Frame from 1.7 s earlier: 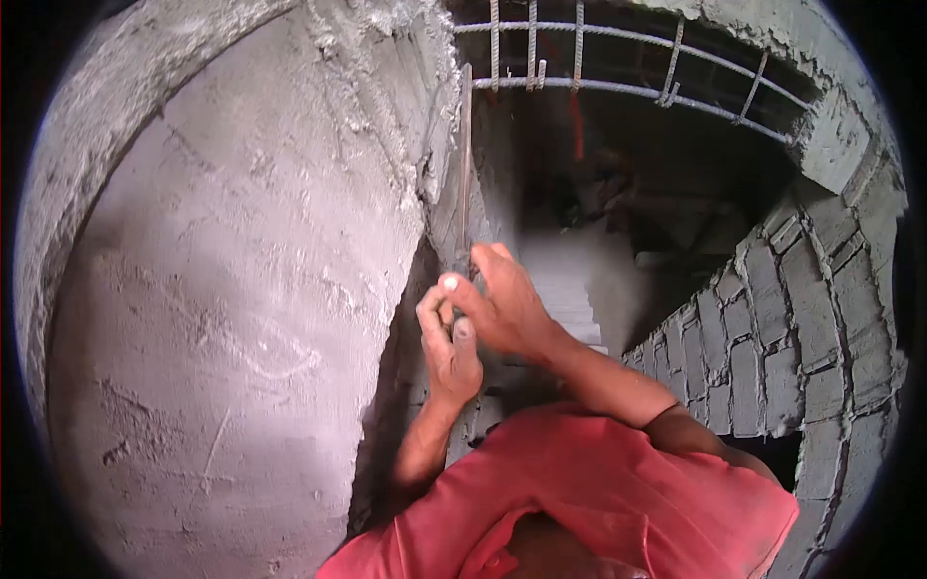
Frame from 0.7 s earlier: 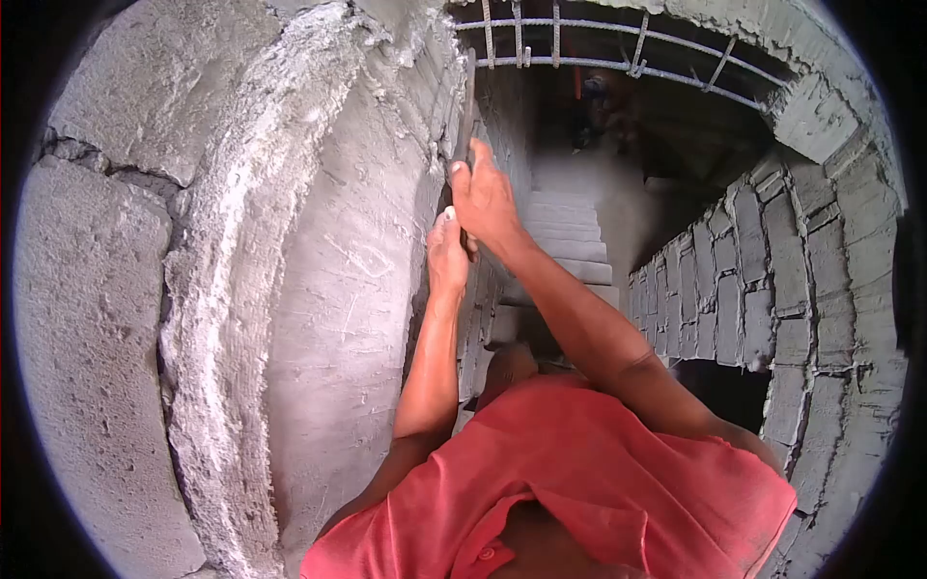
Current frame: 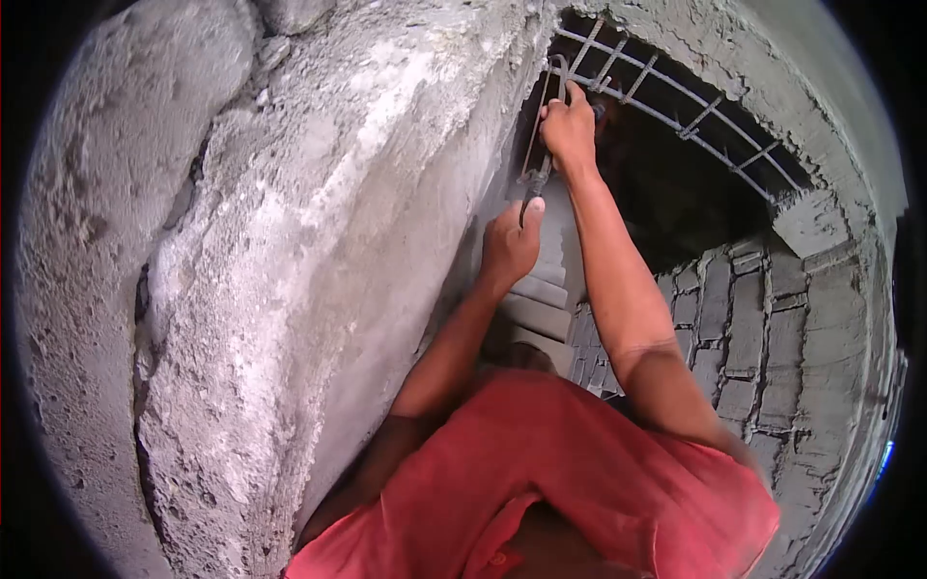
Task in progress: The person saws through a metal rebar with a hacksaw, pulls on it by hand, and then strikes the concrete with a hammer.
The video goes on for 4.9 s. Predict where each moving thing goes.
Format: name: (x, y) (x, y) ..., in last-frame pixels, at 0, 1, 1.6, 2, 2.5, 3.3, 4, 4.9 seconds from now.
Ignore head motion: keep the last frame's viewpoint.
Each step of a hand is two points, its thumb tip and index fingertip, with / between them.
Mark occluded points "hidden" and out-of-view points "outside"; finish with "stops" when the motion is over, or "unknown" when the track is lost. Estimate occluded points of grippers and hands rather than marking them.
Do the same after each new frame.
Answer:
hacksaw with orange blade: (545, 142) (537, 130) (539, 132) (541, 127) (540, 132) (532, 123) (534, 107) (541, 134)
left hand: (533, 194)/(528, 215) (528, 188)/(524, 220) (528, 173)/(526, 204) (534, 162)/(529, 192) (531, 171)/(525, 202) (529, 168)/(527, 208) (532, 156)/(531, 194) (531, 174)/(525, 211)
right hand: (555, 97)/(565, 82) (548, 90)/(559, 75) (548, 75)/(554, 63) (553, 70)/(561, 57) (550, 79)/(558, 65) (534, 87)/(540, 74) (539, 73)/(546, 61) (557, 83)/(566, 69)

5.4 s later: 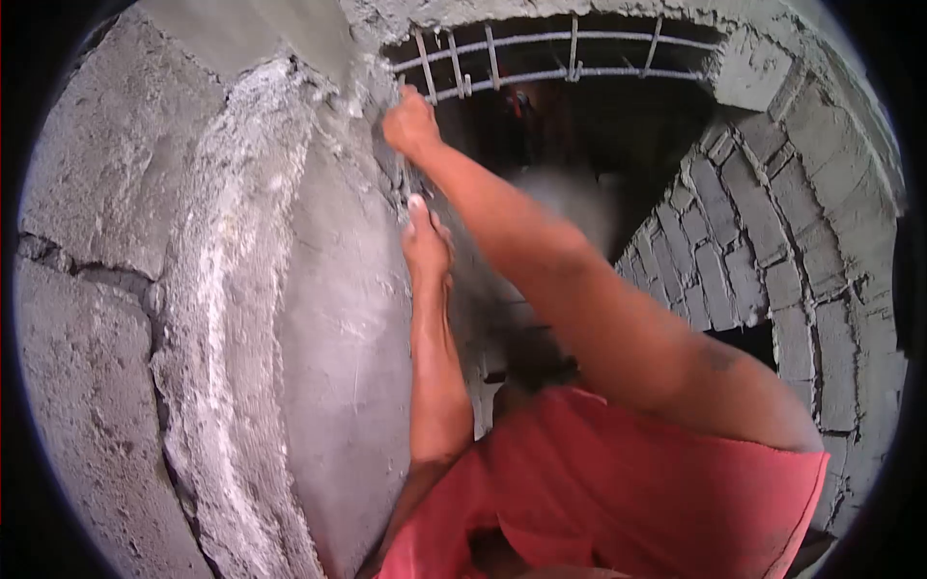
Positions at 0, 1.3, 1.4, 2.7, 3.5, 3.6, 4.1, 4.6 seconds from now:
hacksaw with orange blade: (404, 156) (423, 182) (416, 176) (423, 158) (413, 176) (422, 166) (407, 144) (419, 168)
left hand: (419, 201)/(441, 238) (427, 215)/(447, 246) (424, 220)/(444, 248) (424, 205)/(449, 230) (428, 214)/(445, 248) (430, 207)/(447, 240) (421, 180)/(439, 214) (427, 212)/(449, 242)
right hand: (393, 127)/(392, 116) (412, 123)/(414, 108) (412, 124)/(413, 109) (410, 115)/(410, 101) (410, 121)/(413, 103) (418, 117)/(419, 101) (404, 98)/(407, 83) (411, 119)/(413, 98)

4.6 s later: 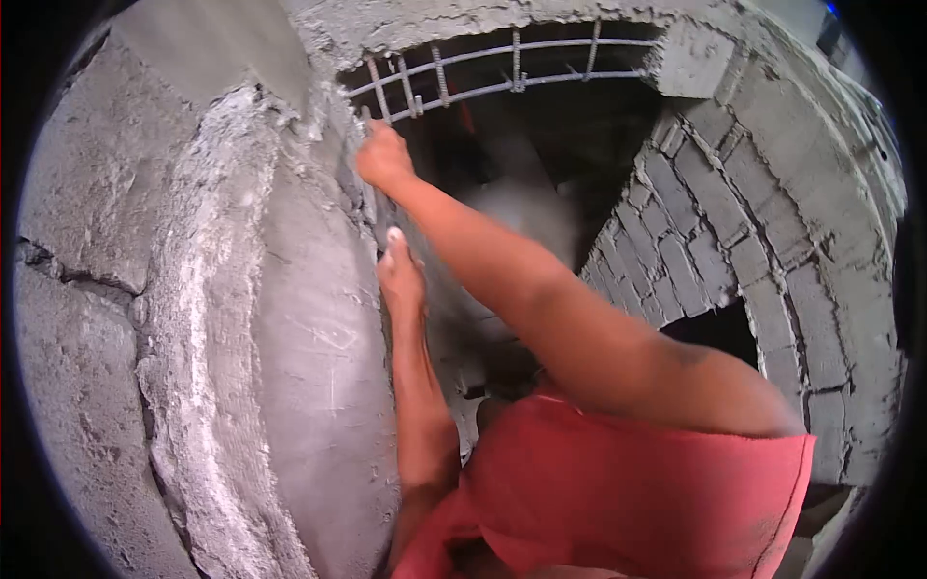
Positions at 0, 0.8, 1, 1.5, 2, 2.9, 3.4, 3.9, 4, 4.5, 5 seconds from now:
hacksaw with orange blade: (377, 185) (374, 157) (379, 158) (382, 159) (380, 161) (363, 174) (371, 167) (375, 178) (369, 174) stops
left hand: (387, 226)/(410, 253) (371, 201)/(393, 227) (373, 199)/(394, 228) (377, 204)/(396, 227) (387, 205)/(404, 227) (377, 212)/(399, 231) (374, 209)/(398, 228) (372, 218)/(400, 246) (369, 224)/(399, 248) (373, 241)/(397, 256) (372, 237)/(403, 251)
right hand: (367, 140)/(368, 121) (620, 389)/(619, 385) (643, 434)/(644, 433) (617, 330)/(614, 328) (624, 396)/(629, 397) (424, 235)/(426, 216) (438, 266)/(438, 248) (385, 194)/(391, 159) (368, 190)/(377, 153) (359, 182)/(367, 159) (362, 177)/(366, 156)

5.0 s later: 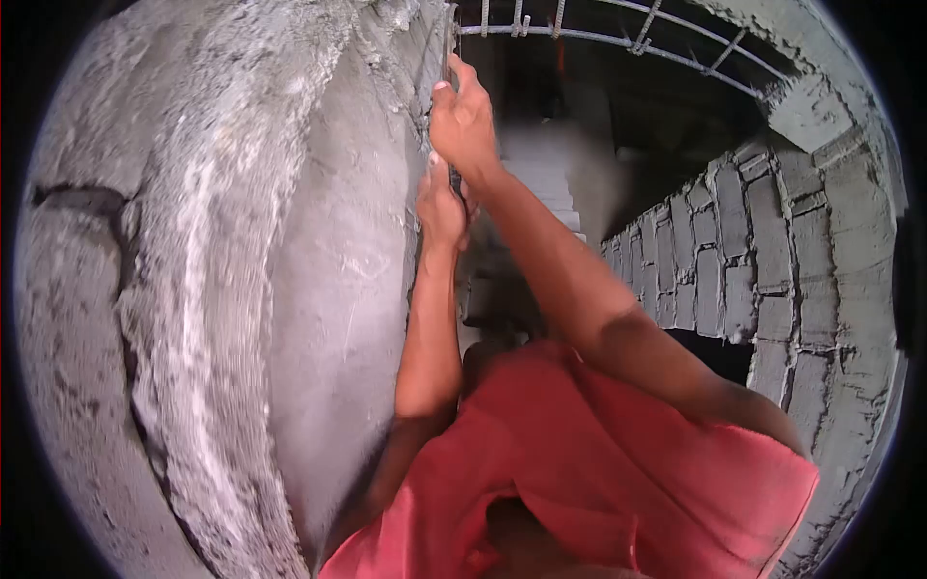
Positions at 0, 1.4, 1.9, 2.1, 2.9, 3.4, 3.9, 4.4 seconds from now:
hacksaw with orange blade: (450, 87) hidden (544, 219) (534, 200) (553, 246) (549, 227) (529, 149) (484, 106)
left hand: (436, 155)/(467, 180) (546, 234)/(560, 224) (570, 258)/(573, 264) (587, 269)/(582, 274) (582, 281)/(575, 292) (584, 275)/(573, 281) (543, 233)/(548, 247) (459, 212)/(493, 204)
right hand: (444, 85)/(455, 62) (537, 203)/(538, 176) (579, 274)/(584, 254) (590, 292)/(587, 263) (579, 291)/(579, 264) (584, 280)/(591, 241) (568, 255)/(583, 202) (495, 182)/(523, 126)

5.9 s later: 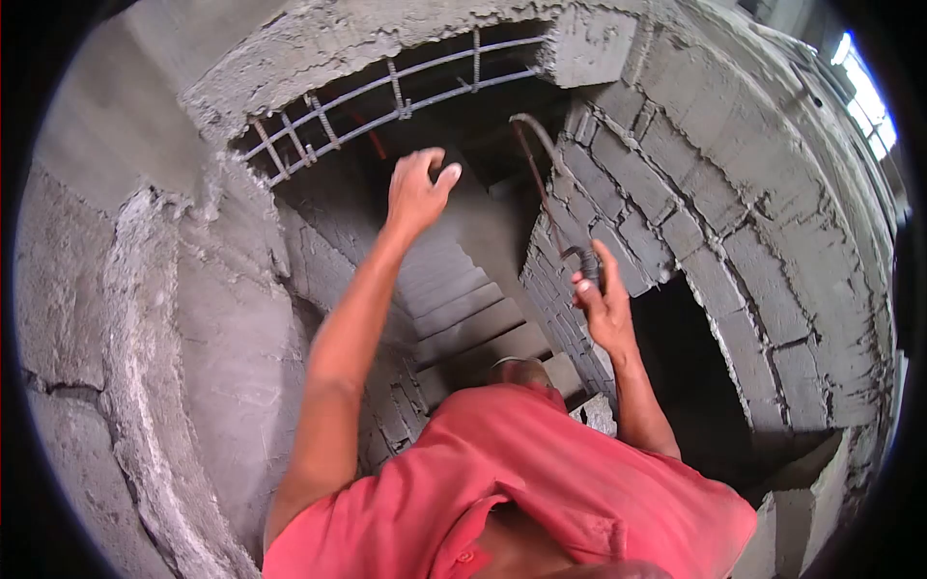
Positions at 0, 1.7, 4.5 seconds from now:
hacksaw with orange blade: (553, 195) (583, 105) (366, 225)
left hand: (452, 167)/(438, 153) (467, 54)/(445, 61) (363, 124)/(346, 105)
right hand: (583, 281)/(594, 245) (594, 151)/(594, 157) (415, 239)/(412, 239)

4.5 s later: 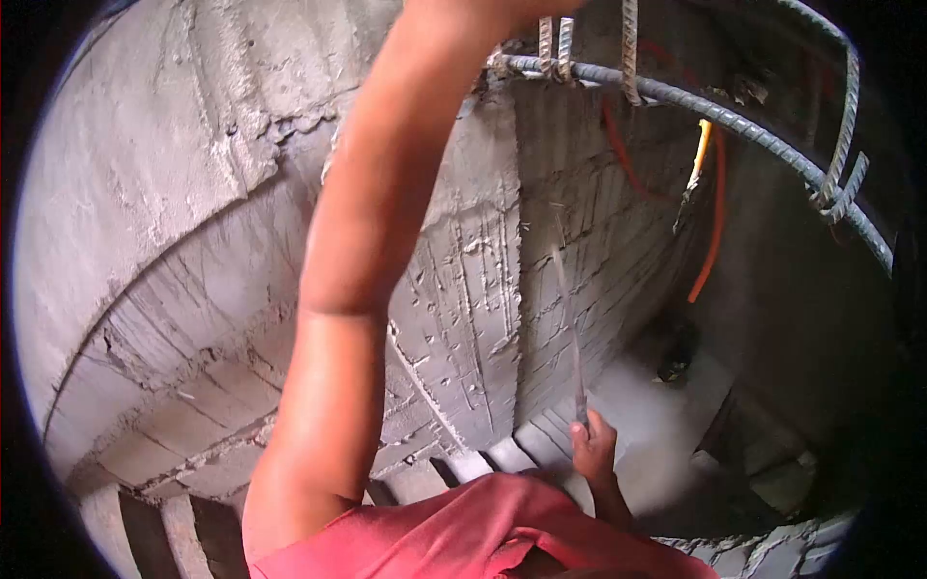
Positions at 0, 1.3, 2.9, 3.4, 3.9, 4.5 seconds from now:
hacksaw with orange blade: (571, 326) (583, 216) hidden hidden hidden hidden
right hand: (576, 422)/(579, 415) (482, 354)/(494, 340) unknown

